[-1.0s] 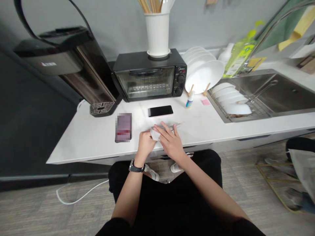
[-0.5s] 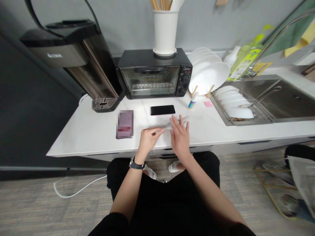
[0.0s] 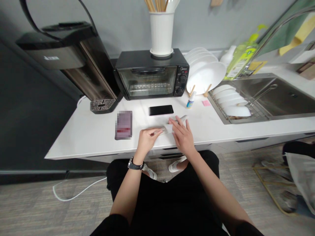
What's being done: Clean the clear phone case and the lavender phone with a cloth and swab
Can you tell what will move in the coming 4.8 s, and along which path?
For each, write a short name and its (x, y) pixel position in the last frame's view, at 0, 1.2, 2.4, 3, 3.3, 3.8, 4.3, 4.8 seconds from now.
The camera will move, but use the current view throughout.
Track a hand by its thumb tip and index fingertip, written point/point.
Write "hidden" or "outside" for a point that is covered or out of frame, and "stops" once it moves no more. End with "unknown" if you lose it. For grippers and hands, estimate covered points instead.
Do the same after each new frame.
gray cleaning cloth: (174, 125) (182, 124) (158, 132) (184, 124) (176, 125) (170, 128) (170, 125) (181, 124)
left hand: (161, 131)/(162, 134) (163, 132)/(165, 131) (159, 133)/(157, 140) (164, 133)/(166, 132) (162, 133)/(164, 134) (160, 133)/(161, 137) (161, 133)/(162, 136) (163, 133)/(165, 133)
right hand: (174, 132)/(167, 122) (182, 128)/(180, 117) (160, 137)/(153, 128) (186, 128)/(181, 123) (172, 131)/(169, 119) (171, 133)/(164, 124) (168, 134)/(163, 123) (179, 131)/(173, 123)

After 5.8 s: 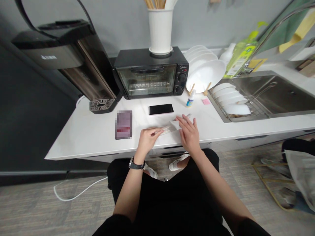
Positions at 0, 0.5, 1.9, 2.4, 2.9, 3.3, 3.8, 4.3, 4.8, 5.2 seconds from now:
clear phone case: (167, 128) (169, 128) (166, 128) (165, 131) (160, 125) (164, 124) (166, 129) (167, 132) stops
gray cleaning cloth: (178, 123) (158, 131) (176, 122) (174, 127) (192, 125) (198, 117) (164, 125) (171, 126) (172, 127) (166, 131)
left hand: (163, 131)/(164, 131) (155, 136)/(156, 140) (162, 131)/(164, 132) (162, 133)/(163, 136) (155, 124)/(151, 116) (171, 122)/(172, 118) (168, 129)/(167, 126) (168, 129)/(171, 132) (169, 129)/(172, 134) (168, 130)/(168, 134)
right hand: (179, 130)/(174, 120) (156, 139)/(148, 133) (175, 130)/(169, 123) (175, 133)/(169, 128) (201, 121)/(200, 131) (209, 116)/(194, 121) (160, 142)/(150, 133) (174, 134)/(169, 120) (177, 134)/(172, 121) (164, 145)/(157, 132)

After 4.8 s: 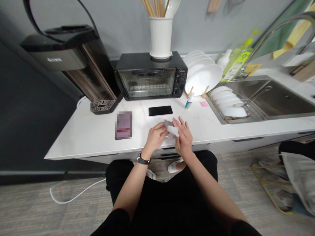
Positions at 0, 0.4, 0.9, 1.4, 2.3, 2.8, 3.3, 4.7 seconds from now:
gray cleaning cloth: (171, 128) (165, 132) (168, 129) (171, 126) (171, 127) (173, 125) (164, 131) (166, 129)
right hand: (176, 135)/(171, 121) (163, 145)/(156, 132) (170, 137)/(167, 124) (177, 133)/(172, 122) (175, 134)/(171, 121) (177, 131)/(172, 120) (162, 145)/(159, 132) (169, 138)/(164, 125)

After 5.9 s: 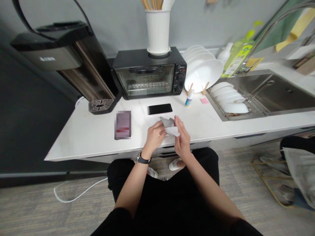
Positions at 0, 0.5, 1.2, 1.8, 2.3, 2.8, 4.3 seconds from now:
clear phone case: (165, 132) (164, 130) (162, 127) (163, 126) (160, 127) (170, 123) (160, 129)
gray cleaning cloth: (170, 127) (165, 129) (170, 127) (172, 125) (168, 132) (176, 132) (168, 125)
left hand: (166, 129)/(169, 132) (165, 129)/(168, 128) (166, 129)/(168, 133) (168, 129)/(170, 131) (168, 131)/(169, 131) (173, 117)/(162, 112) (159, 138)/(152, 116)
right hand: (176, 135)/(174, 120) (166, 141)/(161, 127) (173, 135)/(171, 121) (178, 132)/(175, 119) (172, 141)/(166, 132) (182, 131)/(181, 141) (164, 133)/(162, 127)

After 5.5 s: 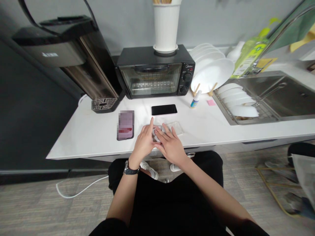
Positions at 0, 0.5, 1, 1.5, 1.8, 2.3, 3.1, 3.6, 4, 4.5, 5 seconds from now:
gray cleaning cloth: (159, 133) (178, 127) (159, 133) (177, 128) (163, 129) (165, 138) (165, 128) (163, 136) (175, 129) (158, 131) (174, 130)
left hand: (157, 139)/(153, 118) (163, 140)/(155, 117) (155, 139)/(154, 117) (163, 143)/(159, 118) (159, 140)/(158, 118) (156, 142)/(157, 118) (158, 139)/(156, 119) (162, 141)/(158, 118) (164, 141)/(160, 118) (155, 139)/(157, 120) (163, 140)/(159, 117)
right hand: (154, 145)/(153, 131) (173, 133)/(176, 121) (153, 144)/(153, 131) (173, 135)/(179, 122) (155, 136)/(164, 124) (162, 150)/(164, 134) (154, 134)/(168, 121) (161, 151)/(163, 132) (170, 136)/(178, 121) (144, 145)/(155, 127) (168, 141)/(176, 125)

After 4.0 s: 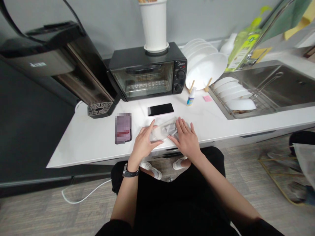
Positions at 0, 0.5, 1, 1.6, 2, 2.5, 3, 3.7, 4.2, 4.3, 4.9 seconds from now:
gray cleaning cloth: (172, 128) (155, 132) (171, 130) (155, 132) (169, 134) (168, 124) (163, 136) (157, 129) (173, 134) (180, 130) (156, 131)
left hand: (162, 141)/(156, 118) (154, 140)/(153, 120) (161, 140)/(155, 118) (155, 140)/(153, 120) (161, 141)/(154, 118) (160, 140)/(155, 118) (159, 141)/(154, 119) (154, 139)/(153, 120) (161, 142)/(154, 119) (161, 142)/(155, 119) (153, 139)/(154, 120)
right hand: (168, 136)/(175, 120) (142, 147)/(152, 128) (166, 141)/(173, 124) (143, 146)/(153, 127) (162, 149)/(166, 131) (155, 132)/(168, 120) (158, 150)/(158, 135) (150, 137)/(158, 123) (167, 146)/(165, 132) (170, 141)/(171, 127) (150, 140)/(154, 127)

